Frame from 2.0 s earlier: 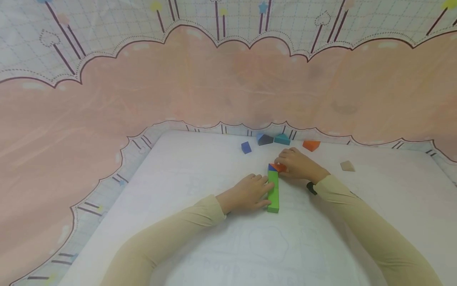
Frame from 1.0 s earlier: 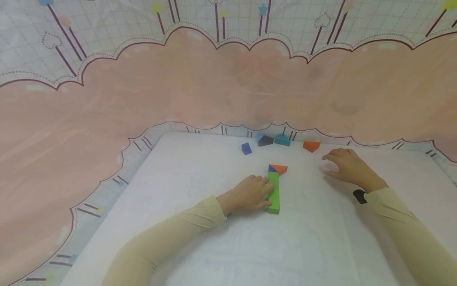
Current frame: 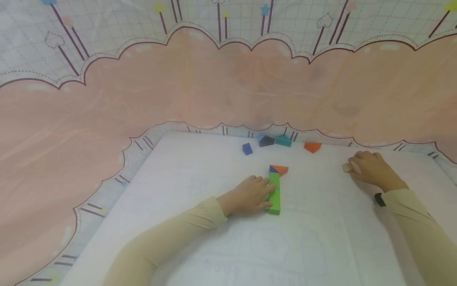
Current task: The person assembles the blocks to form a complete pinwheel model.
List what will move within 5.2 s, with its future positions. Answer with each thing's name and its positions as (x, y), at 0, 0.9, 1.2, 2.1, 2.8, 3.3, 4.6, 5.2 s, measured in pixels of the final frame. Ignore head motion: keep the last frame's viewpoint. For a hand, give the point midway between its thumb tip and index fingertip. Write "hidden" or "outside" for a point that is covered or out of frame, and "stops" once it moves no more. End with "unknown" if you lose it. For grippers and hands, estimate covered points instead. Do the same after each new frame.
beige wooden block: (348, 168) (350, 170) (351, 172) (330, 167) (306, 163) (294, 163) (276, 162) (275, 163)
right hand: (345, 168) (348, 172) (350, 174) (329, 169) (305, 165) (292, 162) (272, 164) (272, 165)

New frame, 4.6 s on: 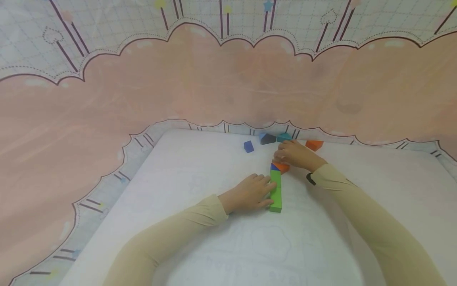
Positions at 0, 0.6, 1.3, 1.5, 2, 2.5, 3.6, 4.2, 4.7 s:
right hand: (273, 162) (274, 163) (272, 164) (272, 164) (275, 159) (302, 149) (310, 148) (309, 153) (306, 154)

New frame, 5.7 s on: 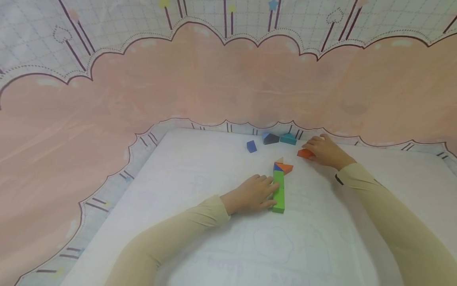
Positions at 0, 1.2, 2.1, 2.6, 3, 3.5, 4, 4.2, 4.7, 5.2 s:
orange wooden block: (306, 153) (291, 152) (283, 152) (277, 152) (275, 153) stops
right hand: (300, 154) (289, 148) (280, 152) (274, 152) (275, 149) (275, 150) (274, 151) stops

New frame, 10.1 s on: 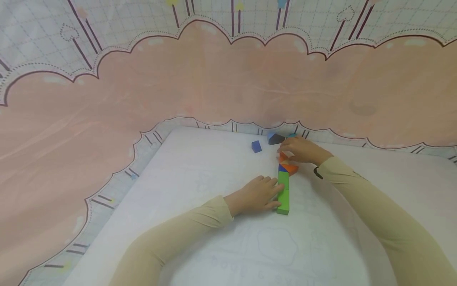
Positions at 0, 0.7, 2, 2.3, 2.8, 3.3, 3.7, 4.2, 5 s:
left hand: (276, 197) (277, 196) (275, 189) (271, 186) (257, 149) (250, 139) (252, 141) (253, 146) (250, 150)
right hand: (279, 158) (296, 156) (280, 194) stops

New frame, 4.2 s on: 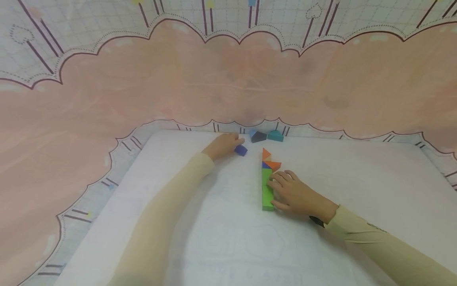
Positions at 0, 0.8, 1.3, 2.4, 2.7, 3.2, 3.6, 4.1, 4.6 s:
dark blue wooden block: (241, 150) (240, 152) (246, 156) (257, 161) stops
left hand: (236, 145) (234, 150) (240, 152) (250, 158) (250, 158) (249, 158) (248, 159) (247, 139) (254, 135)

